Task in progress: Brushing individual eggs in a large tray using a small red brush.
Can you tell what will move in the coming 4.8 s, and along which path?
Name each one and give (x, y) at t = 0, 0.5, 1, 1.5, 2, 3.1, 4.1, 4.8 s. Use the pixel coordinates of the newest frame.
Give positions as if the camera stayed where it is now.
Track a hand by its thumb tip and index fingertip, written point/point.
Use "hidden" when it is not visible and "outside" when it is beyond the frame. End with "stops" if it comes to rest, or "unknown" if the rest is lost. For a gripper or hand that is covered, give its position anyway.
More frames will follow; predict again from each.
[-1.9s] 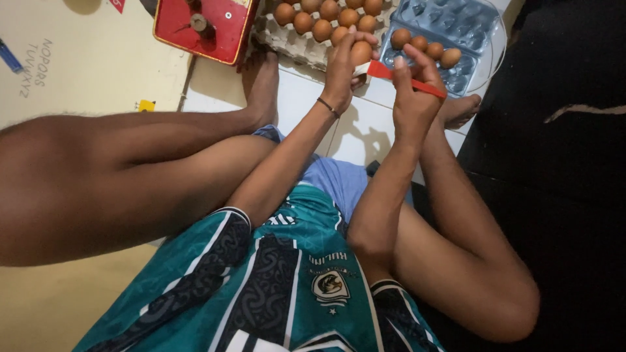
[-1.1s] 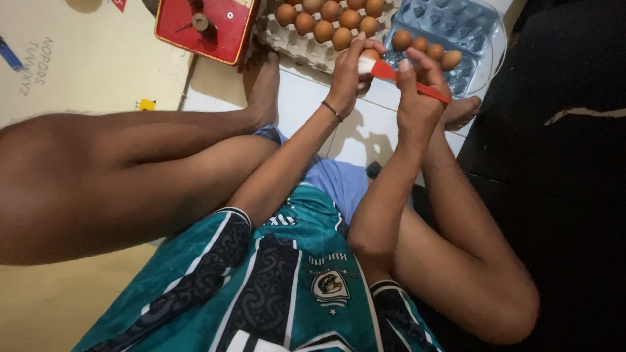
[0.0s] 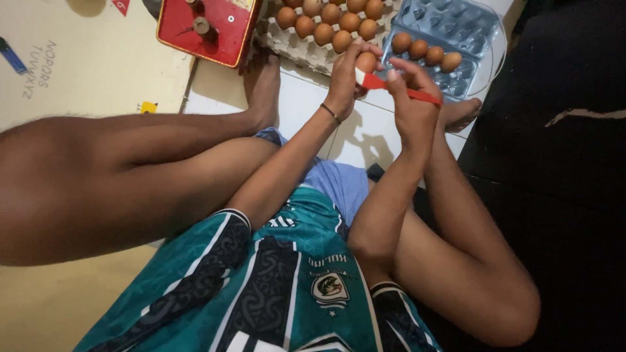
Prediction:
brown egg: (367, 63) (365, 63) (368, 60) (368, 54) (364, 55) hidden (333, 4) outside
small red brush: (397, 88) (392, 86) (398, 87) (394, 92) (381, 76) (385, 78) outside outside
left hand: (357, 43)/(378, 54) (351, 39)/(377, 52) (358, 41)/(380, 46) (364, 38)/(382, 40) (365, 36)/(373, 30) outside (214, 166)/(211, 152) (217, 153)/(209, 134)
right hand: (391, 77)/(392, 61) (387, 72)/(385, 59) (397, 78)/(404, 45) (418, 87)/(421, 68) (477, 103)/(476, 100) (363, 68)/(359, 68) (315, 5)/outside outside

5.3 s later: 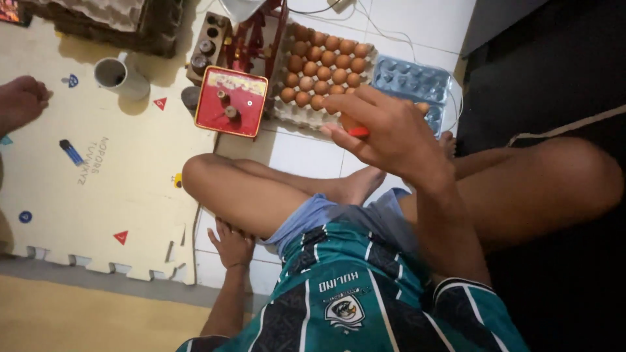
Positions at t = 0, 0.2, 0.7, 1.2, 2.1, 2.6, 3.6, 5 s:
brown egg: (352, 122) (364, 153) (365, 172) (372, 154) (367, 167) (347, 163) (351, 143) (358, 143)
small red brush: (359, 132) (372, 163) (369, 180) (381, 157) (370, 172) (382, 180) (373, 178) (385, 171)
left hand: (249, 233)/(236, 218) (248, 233)/(232, 217) (243, 230)/(231, 216) (240, 231)/(234, 214) (349, 153)/(362, 158) (345, 146)/(356, 154) (345, 128)/(357, 129) (355, 129)/(364, 131)
right hand: (332, 131)/(327, 108) (344, 158)/(340, 131) (349, 180)/(341, 152) (350, 161)/(351, 142) (361, 182)/(359, 161) (390, 169)/(371, 163) (372, 184)/(369, 170) (385, 181)/(385, 167)

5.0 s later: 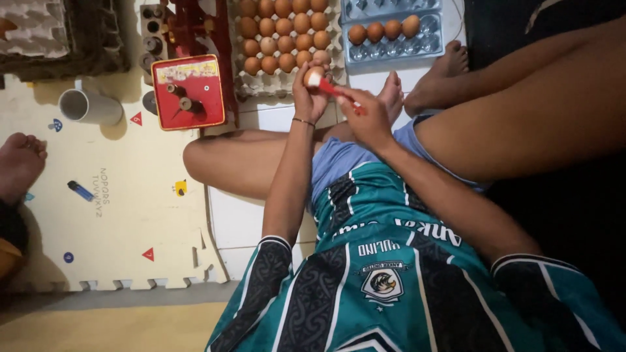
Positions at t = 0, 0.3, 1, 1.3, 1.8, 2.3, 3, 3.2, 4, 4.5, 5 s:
brown egg: (314, 77) (314, 77) (319, 79) (318, 79) (321, 77) (321, 77) (322, 75) (322, 78) (327, 80) (327, 73) (324, 73)
small red brush: (336, 93) (340, 89) (345, 87) (345, 86) (336, 101) (349, 86) (339, 102) (346, 85) (342, 104) (340, 95) (337, 97)
left hand: (305, 63)/(315, 62) (305, 62)/(316, 60) (309, 64)/(322, 61) (306, 63)/(320, 61) (310, 66)/(325, 61) (310, 66)/(320, 60) (316, 66)/(325, 59) (314, 64)/(324, 60) (320, 68)/(329, 67) (318, 61)/(330, 56) (315, 60)/(328, 52)
right hand: (340, 104)/(335, 89) (344, 100)/(338, 87) (347, 98)/(344, 84) (348, 96)/(343, 82) (344, 105)/(337, 94) (351, 96)/(345, 85) (344, 104)/(336, 92) (348, 95)/(344, 84) (343, 105)/(337, 99) (341, 96)/(336, 87) (338, 98)/(331, 88)

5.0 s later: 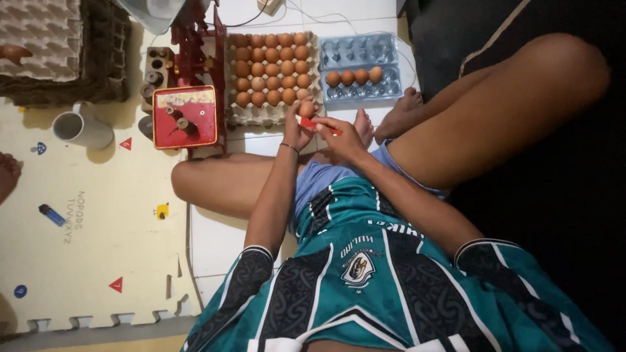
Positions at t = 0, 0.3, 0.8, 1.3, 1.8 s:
small red brush: (318, 127) (324, 118) (320, 123) (324, 116) (323, 115)
right hand: (318, 128)/(313, 120) (326, 121)/(322, 114) (323, 122)/(320, 116) (323, 118)/(320, 110) (324, 118)/(318, 108)

